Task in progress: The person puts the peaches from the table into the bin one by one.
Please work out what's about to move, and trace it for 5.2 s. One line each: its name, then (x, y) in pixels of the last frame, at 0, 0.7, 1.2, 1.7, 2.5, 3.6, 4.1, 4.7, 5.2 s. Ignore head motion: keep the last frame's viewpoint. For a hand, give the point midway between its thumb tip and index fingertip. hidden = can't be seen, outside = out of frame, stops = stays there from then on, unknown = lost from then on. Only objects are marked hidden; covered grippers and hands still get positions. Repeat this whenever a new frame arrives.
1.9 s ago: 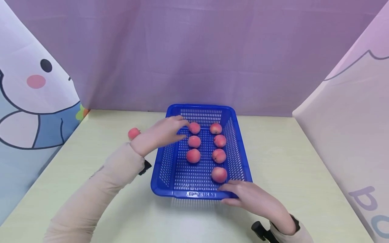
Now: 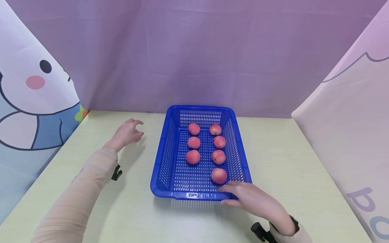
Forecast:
pink peach: (134, 134) (134, 134) (136, 135) (136, 135) (136, 135) (138, 125) (143, 123) (157, 123) (173, 130)
left hand: (141, 128) (137, 131) (137, 132) (136, 133) (136, 133) (138, 124) (145, 122) (159, 122) (176, 130)

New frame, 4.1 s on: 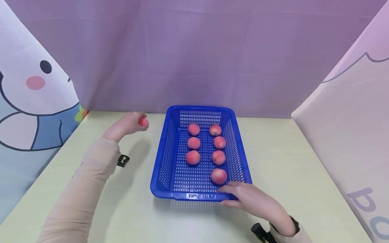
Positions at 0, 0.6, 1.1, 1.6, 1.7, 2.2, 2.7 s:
pink peach: (143, 123) (157, 123) (173, 130) (186, 140) (188, 143) (195, 153) (200, 161)
left hand: (145, 122) (159, 123) (175, 130) (190, 141) (192, 144) (199, 154) (201, 164)

